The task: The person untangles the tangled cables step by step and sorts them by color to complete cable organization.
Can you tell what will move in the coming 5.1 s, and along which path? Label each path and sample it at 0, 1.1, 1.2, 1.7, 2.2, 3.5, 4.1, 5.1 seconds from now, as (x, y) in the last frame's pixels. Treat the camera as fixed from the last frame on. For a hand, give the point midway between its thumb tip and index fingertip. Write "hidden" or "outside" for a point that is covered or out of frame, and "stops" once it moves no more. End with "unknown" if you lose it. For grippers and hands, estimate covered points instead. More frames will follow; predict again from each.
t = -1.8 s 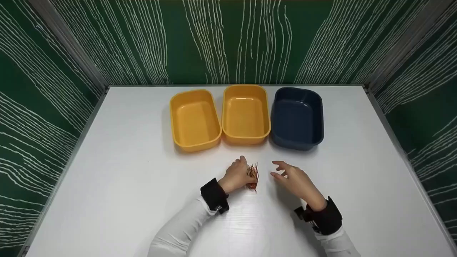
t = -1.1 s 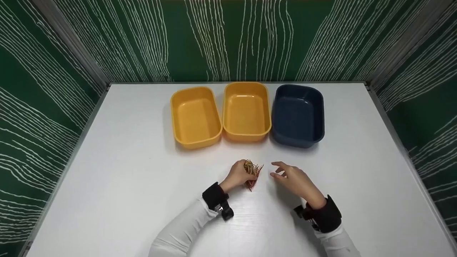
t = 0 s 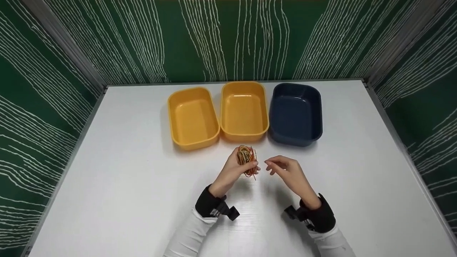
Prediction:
right hand: (276, 162) (272, 158) (272, 159) (274, 159) (273, 159) (273, 160) (271, 160) (288, 157)

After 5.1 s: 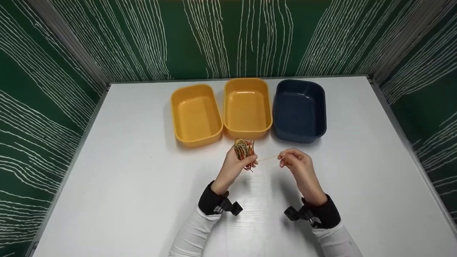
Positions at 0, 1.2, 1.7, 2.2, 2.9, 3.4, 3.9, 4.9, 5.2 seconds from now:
thin yellow wire: (270, 158) (279, 154) (282, 153) (285, 150) (281, 156) (279, 151) (281, 150) (284, 146) (280, 151)
right hand: (291, 153) (314, 145) (316, 141) (316, 138) (312, 141) (313, 141) (315, 140) (314, 139) (311, 141)

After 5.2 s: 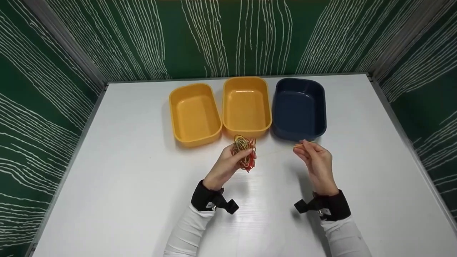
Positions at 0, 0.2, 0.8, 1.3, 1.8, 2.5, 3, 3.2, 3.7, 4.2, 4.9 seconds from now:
tangled bundle of colored wires: (245, 151) (247, 153) (243, 151) (243, 153) (244, 153) (242, 151) (241, 150) (239, 150) (239, 150) (236, 150) (232, 149)
left hand: (260, 148) (263, 150) (259, 149) (260, 148) (260, 150) (260, 151) (256, 149) (254, 148) (253, 149) (250, 149) (246, 147)
right hand: (311, 141) (310, 144) (310, 144) (311, 142) (315, 139) (310, 145) (314, 142) (315, 142) (319, 143) (324, 145) (329, 145)

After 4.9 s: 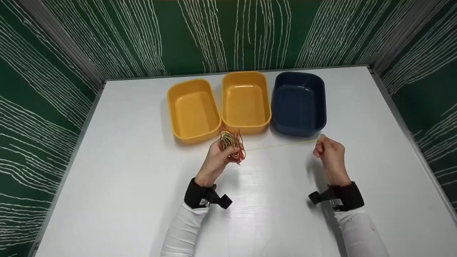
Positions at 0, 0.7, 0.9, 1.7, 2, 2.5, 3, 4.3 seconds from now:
tangled bundle of colored wires: (232, 146) (222, 144) (221, 144) (219, 144) (218, 143) (217, 143) (186, 139) (198, 143)
thin yellow wire: (284, 145) (281, 144) (281, 144) (281, 144) (281, 144) (280, 143) (319, 131) (301, 131)
left hand: (246, 143) (236, 141) (236, 141) (233, 140) (232, 141) (230, 140) (202, 134) (214, 142)
right hand: (330, 139) (335, 139) (334, 140) (336, 139) (337, 139) (337, 138) (372, 139) (362, 129)

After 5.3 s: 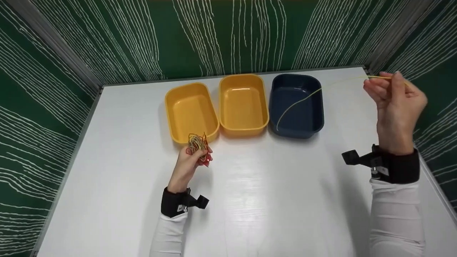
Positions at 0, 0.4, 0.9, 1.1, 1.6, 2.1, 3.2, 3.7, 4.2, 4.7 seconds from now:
tangled bundle of colored wires: (200, 148) (201, 150) (202, 152) (202, 153) (203, 155) (204, 156) (210, 154) (222, 153) (232, 157) (236, 158)
thin yellow wire: (321, 89) (328, 74) (312, 89) (301, 101) (293, 113) (286, 110) (276, 104) stops
left hand: (216, 147) (218, 149) (218, 151) (218, 151) (219, 152) (220, 154) (227, 151) (240, 151) (252, 156) (256, 157)
right hand: (395, 74) (393, 66) (361, 82) (347, 93) (323, 113) (310, 120) (305, 119) (284, 129) (260, 145) (255, 151)

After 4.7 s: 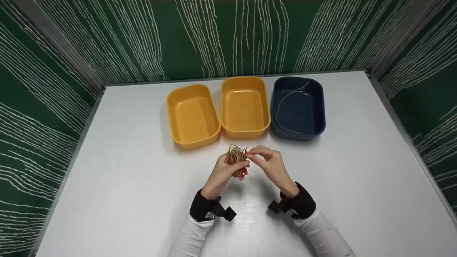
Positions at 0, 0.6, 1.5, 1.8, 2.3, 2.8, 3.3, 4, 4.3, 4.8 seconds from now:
tangled bundle of colored wires: (237, 161) (234, 160) (223, 156) (220, 156) (215, 156) (213, 156) (213, 155) (212, 156) (211, 156) (204, 156)
thin yellow wire: hidden (248, 157) (250, 155) (253, 154) (257, 151) (260, 150) (262, 150) (268, 149) (269, 149) (271, 149)
left hand: (257, 160) (253, 158) (242, 153) (240, 154) (234, 152) (229, 151) (227, 150) (227, 150) (226, 149) (220, 150)
right hand: (256, 154) (261, 153) (273, 148) (281, 147) (295, 144) (303, 142) (307, 141) (319, 140) (320, 139) (330, 138)

